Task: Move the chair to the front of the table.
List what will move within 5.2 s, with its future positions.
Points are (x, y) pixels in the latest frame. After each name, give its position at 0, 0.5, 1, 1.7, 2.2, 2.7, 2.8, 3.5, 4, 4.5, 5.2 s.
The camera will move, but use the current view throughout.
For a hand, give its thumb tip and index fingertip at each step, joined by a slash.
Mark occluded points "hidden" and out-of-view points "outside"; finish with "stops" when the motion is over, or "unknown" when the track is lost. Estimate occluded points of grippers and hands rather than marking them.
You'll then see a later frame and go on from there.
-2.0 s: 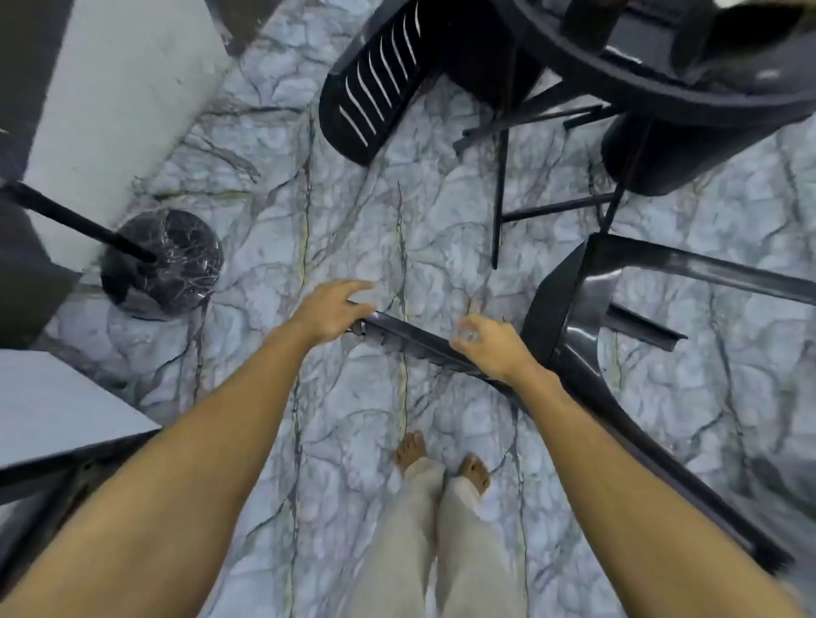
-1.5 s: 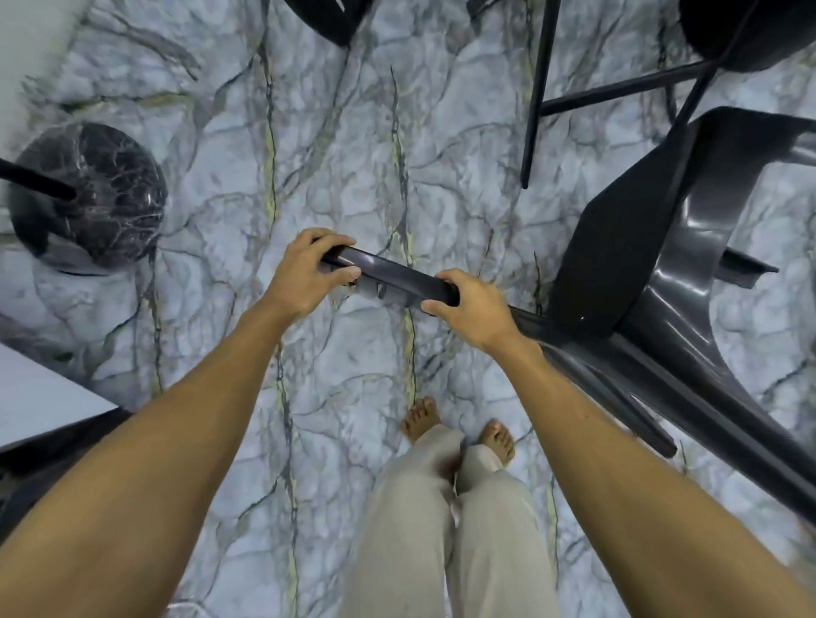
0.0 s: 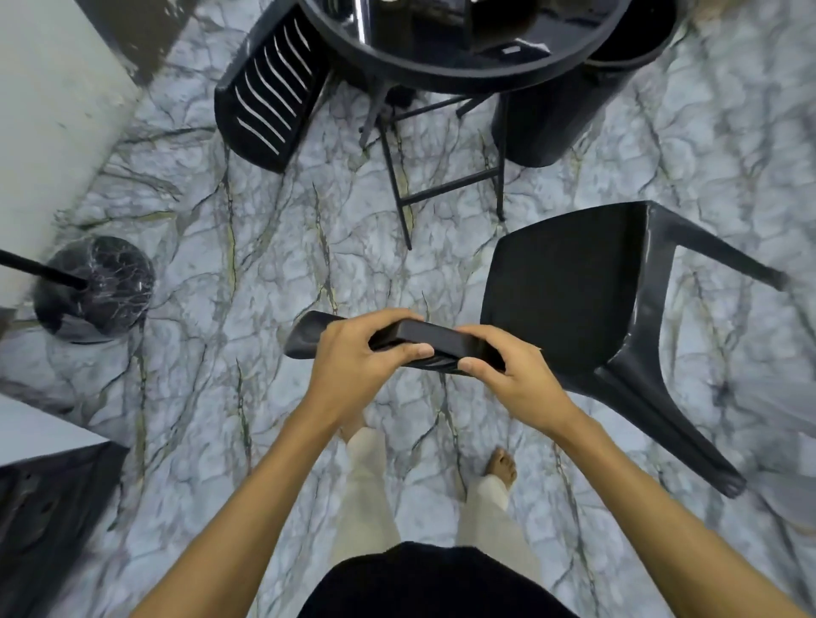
black plastic chair: (555, 325) (673, 360) (747, 390) (769, 397) (673, 364) (619, 358) (617, 354) (611, 324) (548, 246) (536, 199) (528, 187)
left hand: (428, 343)/(423, 322) (565, 427)/(563, 393) (768, 527)/(768, 460) (648, 436)/(600, 391) (697, 424)/(647, 373) (670, 423)/(614, 368) (651, 408)/(599, 355) (661, 365)/(582, 316) (574, 225)/(515, 202) (604, 80)/(528, 95) (612, 33)/(547, 53)
right hand: (458, 358)/(454, 332) (697, 434)/(674, 395) outside outside outside outside outside outside outside outside outside

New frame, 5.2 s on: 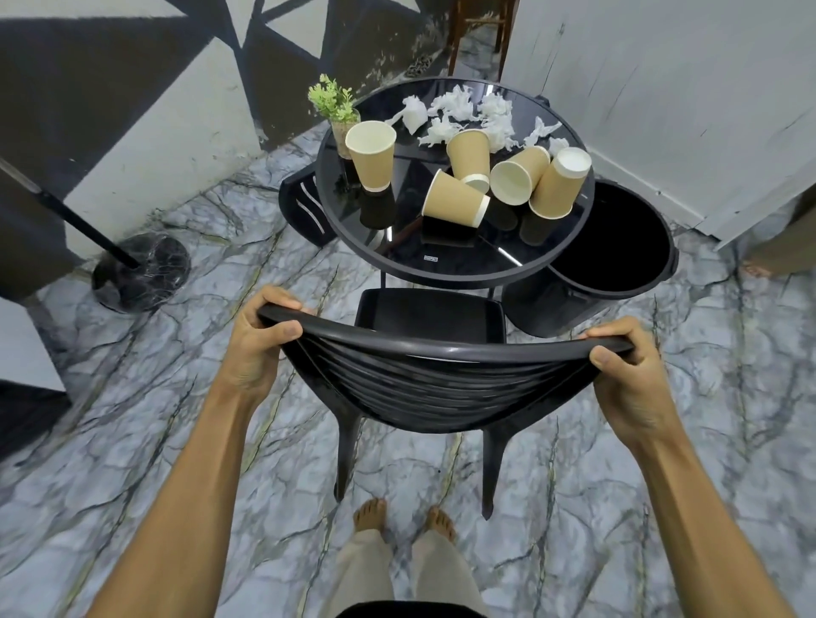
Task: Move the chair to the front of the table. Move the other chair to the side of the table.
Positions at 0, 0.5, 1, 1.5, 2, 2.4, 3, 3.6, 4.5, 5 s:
black plastic chair: (428, 362) (432, 407) (417, 493) (412, 534) (434, 395) stops
left hand: (303, 326)/(294, 311) (293, 396)/(289, 373) (286, 515)/(285, 470) (281, 569)/(286, 509) (307, 505)/(317, 467) (277, 475)/(276, 426) (92, 464)/(91, 425) (52, 406)/(59, 384) (113, 207)/(118, 209) (135, 119)/(142, 123)
right hand: (584, 351)/(596, 338) (583, 425)/(590, 403) (587, 550)/(580, 510) (584, 611)/(575, 548) (505, 519)/(505, 482) (398, 468)/(394, 417) (200, 409)/(208, 373) (149, 369)/(168, 349) (193, 191)/(213, 194) (209, 119)/(227, 122)

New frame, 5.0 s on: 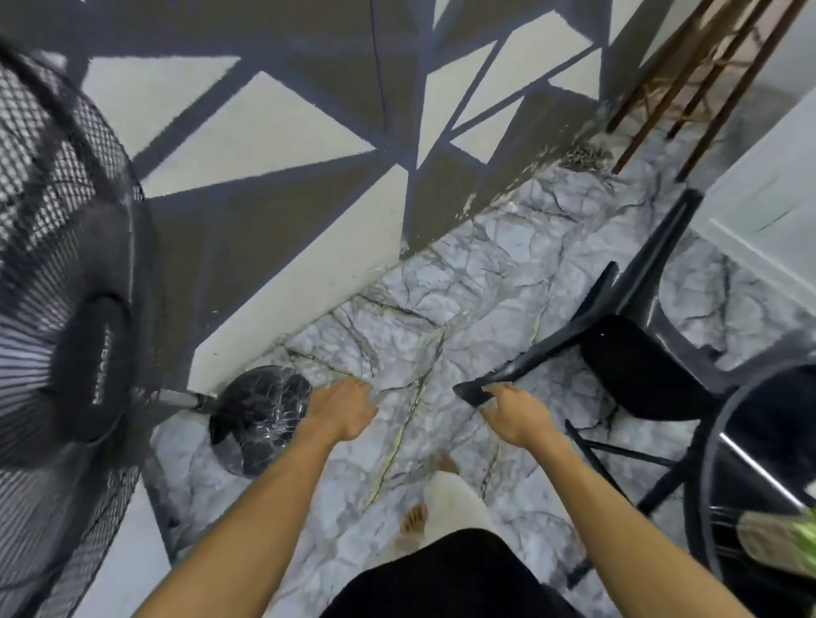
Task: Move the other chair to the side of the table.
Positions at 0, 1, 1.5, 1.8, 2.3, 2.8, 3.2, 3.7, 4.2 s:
black plastic chair: (618, 344) (618, 344) (618, 344) (618, 344) (618, 344) (623, 336) (625, 337) (676, 301) (716, 262)
left hand: (376, 402)/(369, 384) (476, 171)/(476, 171) (567, 170)/(570, 177) (606, 215)/(616, 227) (597, 295)/(608, 310) (546, 340)/(555, 354) (542, 344)/(549, 358) (579, 311)/(584, 328) (669, 224)/(678, 237)
right hand: (480, 405)/(488, 389) (541, 217)/(554, 223) (586, 237)/(591, 257) (578, 278)/(574, 295) (545, 327)/(540, 343) (510, 359)/(506, 377) (511, 362)/(506, 375) (581, 311)/(587, 327) (642, 237)/(651, 245)

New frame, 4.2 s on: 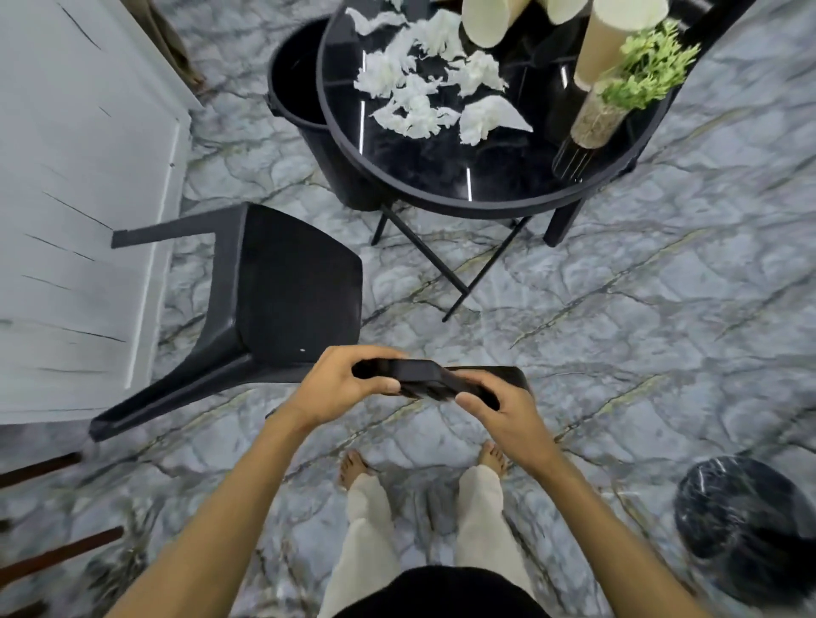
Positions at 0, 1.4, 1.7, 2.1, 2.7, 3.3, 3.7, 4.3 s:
black plastic chair: (300, 325) (65, 363) (5, 372) outside (14, 356) (21, 344) (70, 326) (173, 276)
left hand: (397, 385)/(406, 362) outside outside outside outside outside outside outside
right hand: (456, 393)/(448, 376) (19, 459)/(45, 420) outside outside outside/(50, 318) outside outside/(10, 268) (72, 291)/(128, 273)

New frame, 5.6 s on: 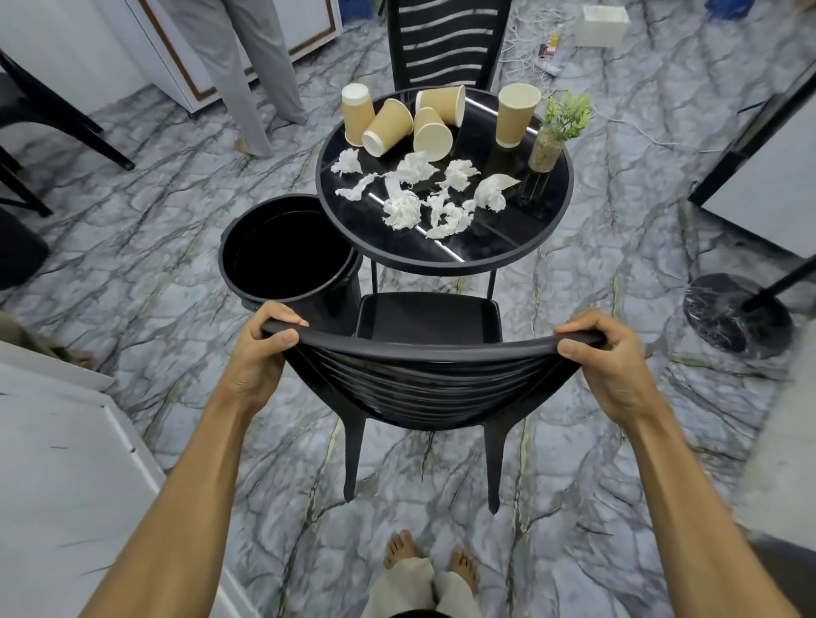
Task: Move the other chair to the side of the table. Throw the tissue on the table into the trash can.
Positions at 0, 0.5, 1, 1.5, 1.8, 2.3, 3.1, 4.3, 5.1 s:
black plastic chair: (428, 363) (427, 376) (427, 409) (427, 410) (418, 414) stops
left hand: (301, 333)/(295, 323) (294, 396)/(294, 376) (290, 491)/(295, 459) (302, 500)/(308, 462) (268, 459)/(278, 432) (195, 397)/(204, 365) (257, 260)/(265, 241) (376, 189)/(390, 165) (398, 199)/(421, 161)
right hand: (569, 348)/(565, 334) (554, 413)/(558, 393) (565, 523)/(556, 479) (553, 542)/(546, 493) (469, 476)/(468, 448) (314, 406)/(333, 375) (344, 277)/(369, 264) (396, 200)/(422, 192) (410, 187)/(456, 173)

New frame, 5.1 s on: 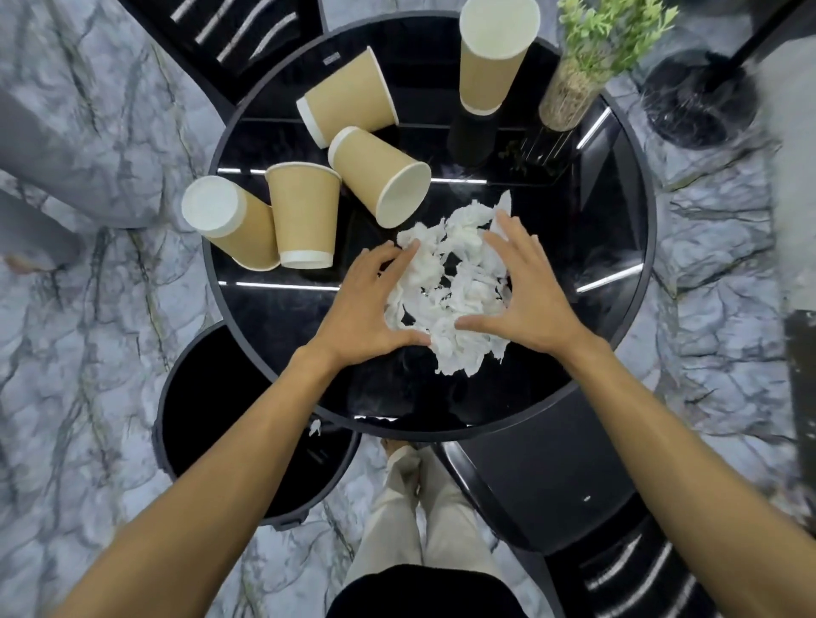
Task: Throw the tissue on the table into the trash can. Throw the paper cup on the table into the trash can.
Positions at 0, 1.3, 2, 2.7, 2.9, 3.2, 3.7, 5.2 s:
crumpled white tissues: (450, 283) (449, 318) (327, 350) (299, 407) (319, 408) (320, 401) stops
left hand: (436, 336)/(411, 241) (427, 324)/(424, 309) (237, 434)/(232, 411) (209, 457)/(205, 436) (233, 462)/(222, 446) (199, 486)/(187, 463) (134, 477)/(123, 428) (236, 223)/(200, 174)
right hand: (453, 318)/(483, 229) (428, 329)/(456, 321) (240, 450)/(254, 402) (216, 469)/(205, 433) (253, 459)/(248, 415) (218, 473)/(218, 440) (147, 469)/(146, 429) (277, 254)/(289, 197)

